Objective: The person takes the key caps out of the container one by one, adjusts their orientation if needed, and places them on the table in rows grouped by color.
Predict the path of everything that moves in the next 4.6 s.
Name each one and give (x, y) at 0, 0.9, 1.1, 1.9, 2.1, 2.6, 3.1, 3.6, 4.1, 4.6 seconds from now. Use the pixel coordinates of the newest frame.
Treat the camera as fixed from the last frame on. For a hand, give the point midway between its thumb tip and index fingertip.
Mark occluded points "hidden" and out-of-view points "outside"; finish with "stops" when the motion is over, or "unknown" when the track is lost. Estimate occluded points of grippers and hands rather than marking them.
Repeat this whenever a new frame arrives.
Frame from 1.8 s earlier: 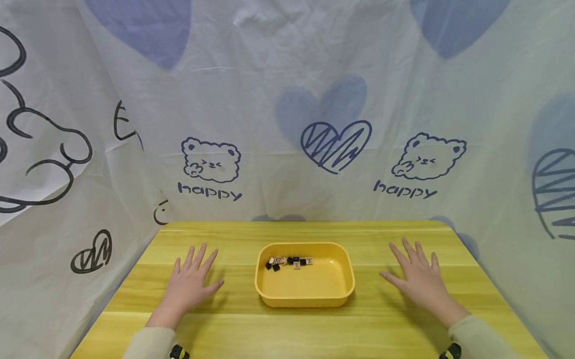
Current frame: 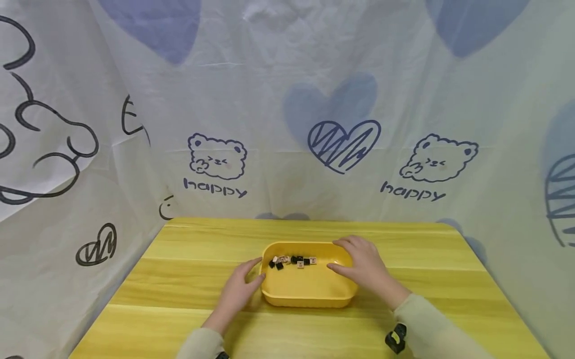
white key cap: (300, 265) (300, 265) (300, 265) (300, 265) (304, 264) (309, 269) (311, 270) (313, 265) (313, 270) (314, 292)
left hand: (263, 261) (272, 270) stops
right hand: (327, 250) (305, 252) (304, 252) (302, 259) (303, 261) (306, 267) (305, 267) (309, 263) (307, 269) (310, 289)

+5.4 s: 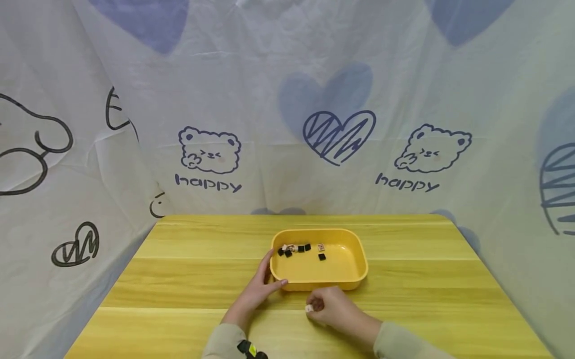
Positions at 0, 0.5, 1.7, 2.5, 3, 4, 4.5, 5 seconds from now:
white key cap: (321, 247) (321, 247) (321, 247) (321, 247) (320, 249) (337, 254) (335, 256) (334, 272)
right hand: (303, 305) (303, 308) (316, 260) (318, 249) (318, 250) (331, 253) (329, 255) (327, 270)

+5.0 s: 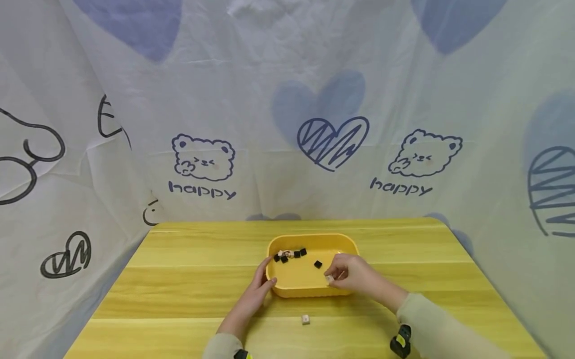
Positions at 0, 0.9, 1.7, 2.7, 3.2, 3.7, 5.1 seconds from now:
white key cap: (330, 278) (317, 314) (314, 317) stops
right hand: (323, 276) (312, 311) (308, 313) (309, 311) (307, 284) (293, 260) (286, 259)

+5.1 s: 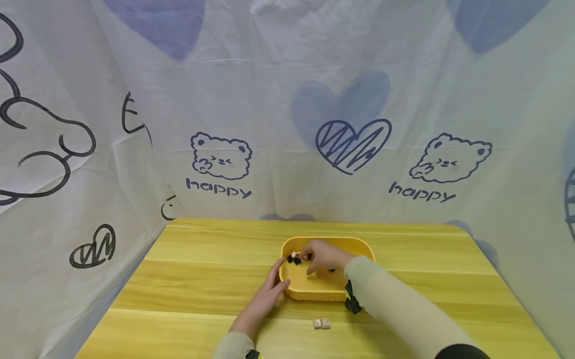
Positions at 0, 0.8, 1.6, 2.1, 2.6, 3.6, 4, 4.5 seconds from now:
white key cap: (304, 256) (315, 275) (340, 274) (349, 285) (350, 297) (337, 322) stops
right hand: (300, 261) (310, 276) (333, 271) (342, 280) (342, 293) (333, 316) stops

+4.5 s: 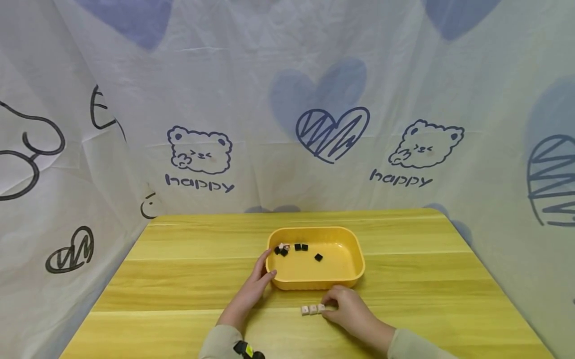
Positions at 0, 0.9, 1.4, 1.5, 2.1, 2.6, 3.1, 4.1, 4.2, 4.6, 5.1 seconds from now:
white key cap: (287, 246) (287, 246) (287, 246) (287, 246) (287, 246) (286, 246) (291, 252) (312, 260) (315, 261) (325, 265) (331, 282)
black key cap: (305, 247) (305, 247) (305, 247) (305, 247) hidden hidden hidden hidden (309, 262) stops
right hand: (317, 303) (317, 295) (306, 263) (302, 260) (287, 249) (283, 251) (289, 256) (307, 260) (309, 261) (318, 264) (323, 276)

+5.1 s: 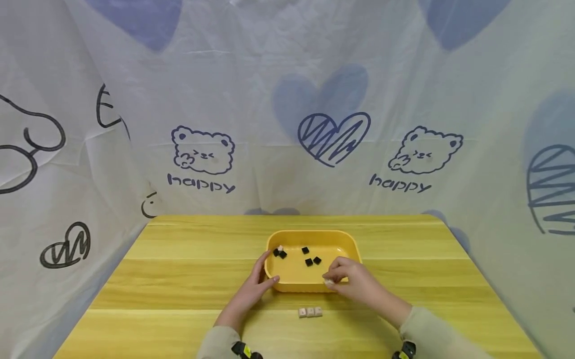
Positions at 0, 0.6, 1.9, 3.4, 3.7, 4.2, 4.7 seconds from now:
white key cap: (329, 283) (329, 305) (326, 310) (325, 309) (325, 309) (325, 309) hidden
right hand: (321, 278) (322, 302) (318, 304) (306, 280) (298, 267) (285, 253) (279, 250)

